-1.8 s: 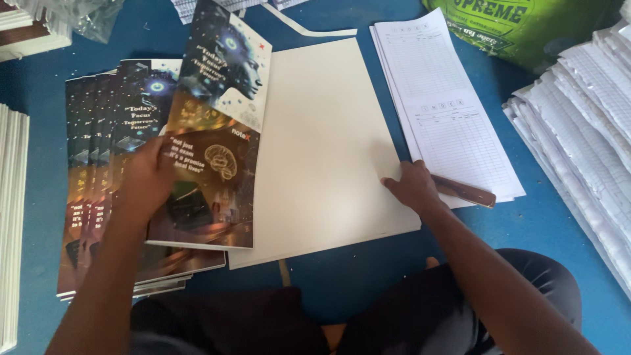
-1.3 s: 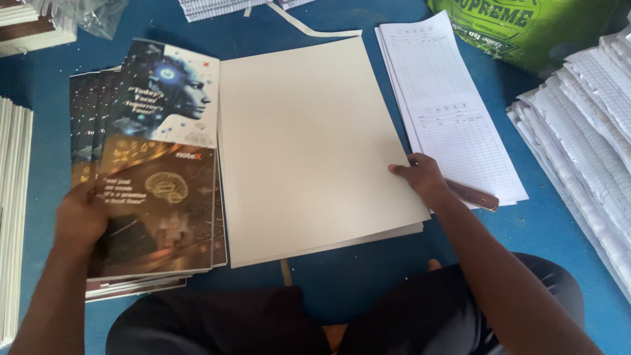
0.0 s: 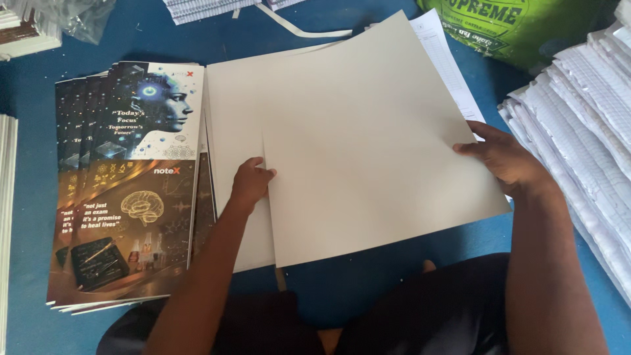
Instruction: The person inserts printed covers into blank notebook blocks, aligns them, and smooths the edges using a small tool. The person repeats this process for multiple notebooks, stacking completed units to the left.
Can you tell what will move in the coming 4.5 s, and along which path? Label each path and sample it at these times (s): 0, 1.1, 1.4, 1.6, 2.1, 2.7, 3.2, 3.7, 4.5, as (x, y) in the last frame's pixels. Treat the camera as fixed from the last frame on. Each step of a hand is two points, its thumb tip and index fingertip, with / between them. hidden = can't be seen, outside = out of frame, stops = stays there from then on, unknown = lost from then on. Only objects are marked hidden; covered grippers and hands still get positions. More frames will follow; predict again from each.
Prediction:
printed noteX cover sheet: (370, 148) (352, 149) (349, 140) (343, 130) (333, 129) (324, 130) (324, 140) (323, 143) (324, 145)
left hand: (275, 171)/(262, 161) (291, 163)/(285, 146) (293, 163)/(287, 148) (289, 163)/(289, 146) (306, 139)/(302, 153) (300, 141)/(294, 153) (296, 157)/(280, 157) (296, 160)/(282, 157) (286, 156)/(282, 154)
right hand: (456, 147)/(460, 128) (345, 166)/(371, 131) (315, 183)/(340, 145) (303, 191)/(325, 153) (289, 198)/(305, 154) (327, 129)/(347, 94) (320, 146)/(338, 107) (315, 149)/(335, 111) (315, 152)/(335, 114)

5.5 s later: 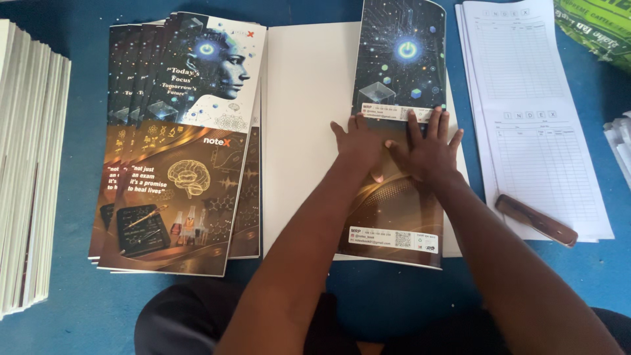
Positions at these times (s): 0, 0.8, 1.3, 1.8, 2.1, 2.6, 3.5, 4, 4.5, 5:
printed noteX cover sheet: (396, 133) (398, 133) (398, 130) (400, 129) (400, 128) (404, 129) (407, 135) (409, 131) stops
brown wooden creasing tool: (536, 220) (536, 220) (536, 219) (457, 149) (445, 148) (455, 98) (460, 31) (464, 12) (455, 35) (449, 76)
left hand: (376, 183)/(377, 135) (378, 176)/(382, 121) (378, 177)/(387, 121) (378, 177)/(388, 119) (379, 177)/(390, 119) (384, 178)/(394, 119) (388, 178)/(399, 121) (389, 177)/(399, 119) (387, 175)/(396, 118) (385, 175)/(395, 117)
right hand: (388, 143)/(413, 111) (499, 173)/(496, 153) (534, 225)/(532, 214) (457, 159)/(442, 133) (449, 159)/(442, 135) (456, 109)/(456, 85) (461, 47)/(469, 20) (465, 28)/(472, 5) (458, 50)/(461, 26) (453, 90)/(449, 66)

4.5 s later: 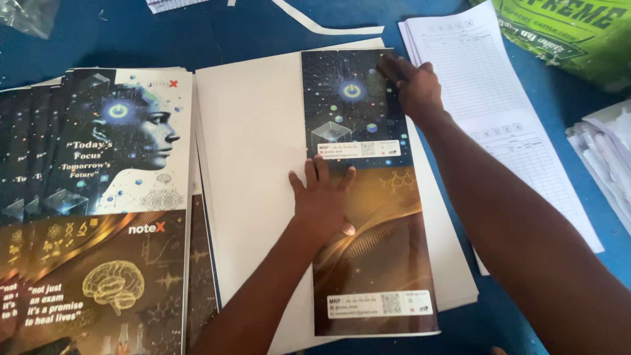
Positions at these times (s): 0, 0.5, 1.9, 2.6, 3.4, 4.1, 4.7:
printed noteX cover sheet: (365, 180) (364, 182) (356, 171) (359, 171) (355, 171) (368, 180) (359, 195)
brown wooden creasing tool: (396, 72) (397, 117) (405, 213) (412, 293) (490, 242) (523, 247) (523, 247)
left hand: (351, 235)/(351, 168) (349, 234)/(350, 167) (340, 225)/(341, 158) (340, 222)/(341, 156) (338, 219)/(336, 163) (346, 233)/(336, 218) (422, 225)/(363, 211)
right hand: (402, 83)/(401, 58) (405, 128)/(397, 103) (414, 215)/(401, 201) (428, 290)/(406, 278) (485, 240)/(477, 217) (444, 231)/(453, 221) (397, 254)/(393, 227)

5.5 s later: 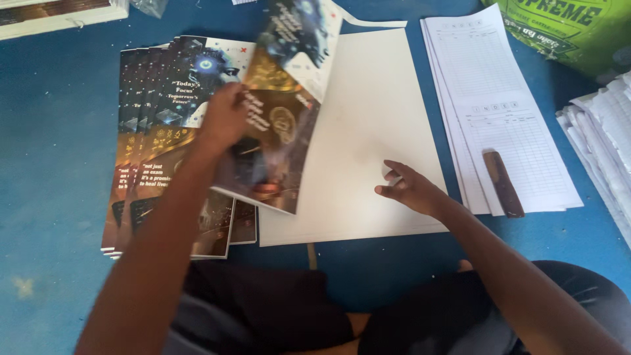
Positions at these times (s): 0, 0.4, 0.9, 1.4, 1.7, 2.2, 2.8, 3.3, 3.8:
printed noteX cover sheet: (279, 104) (204, 122) (201, 143) (195, 142) (163, 141) (146, 137) (180, 128) stops
stack of folded noteX covers: (133, 146) (133, 146) (133, 146) (129, 149) (159, 161) (172, 159) stops
left hand: (243, 104)/(248, 90) (161, 139)/(160, 136) (184, 178)/(159, 168) (174, 175)/(160, 173) (139, 182)/(115, 192) (129, 185)/(92, 184) (250, 161)/(239, 154) (290, 193)/(266, 171) (268, 166)/(265, 165)
right hand: (375, 188)/(388, 163) (372, 190)/(388, 164) (373, 192)/(386, 164) (377, 194)/(387, 167) (380, 195)/(389, 169) (381, 196)/(388, 169) (428, 183)/(450, 171) (431, 180)/(450, 167) (451, 159)/(463, 148)

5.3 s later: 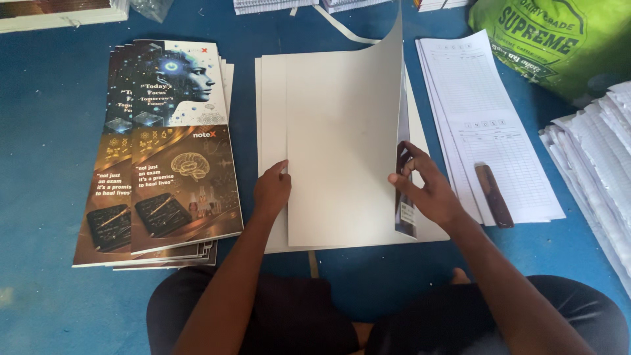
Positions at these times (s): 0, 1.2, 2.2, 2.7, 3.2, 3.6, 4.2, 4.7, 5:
printed noteX cover sheet: (355, 148) (334, 135) (330, 140) stops
left hand: (286, 177)/(286, 162) (312, 173)/(300, 180) (302, 181)/(271, 155) (300, 182)/(275, 158) (299, 183)/(280, 159) (291, 178)/(281, 159) (312, 181)/(303, 162) (318, 170)/(310, 151) (313, 161)/(308, 146)
right hand: (394, 178)/(406, 178) (332, 186)/(324, 169) (333, 159)/(345, 126) (330, 162)/(344, 128) (329, 164)/(343, 130) (328, 165)/(342, 131) (324, 166)/(336, 133) (325, 171)/(339, 139) (374, 162)/(372, 145)

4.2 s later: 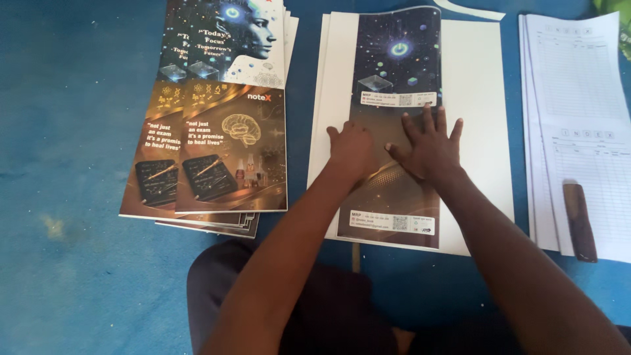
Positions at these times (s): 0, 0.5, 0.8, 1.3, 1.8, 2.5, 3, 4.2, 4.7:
brown wooden creasing tool: (579, 220) (579, 220) (579, 220) (581, 222) (569, 195) (444, 134) (449, 106) (447, 11) (442, 24)
left hand: (372, 162)/(364, 140) (378, 150)/(372, 129) (373, 140)/(371, 123) (374, 156)/(370, 122) (371, 162)/(379, 122) (372, 151)/(379, 122) (373, 149)/(380, 123) (368, 155)/(379, 116) (370, 149)/(377, 120)
right hand: (388, 147)/(406, 113) (387, 153)/(406, 120) (443, 152)/(444, 132) (559, 200)/(578, 187) (562, 211)/(577, 210) (445, 149)/(437, 127) (452, 125)/(449, 99) (449, 41)/(454, 16) (448, 53)/(449, 30)

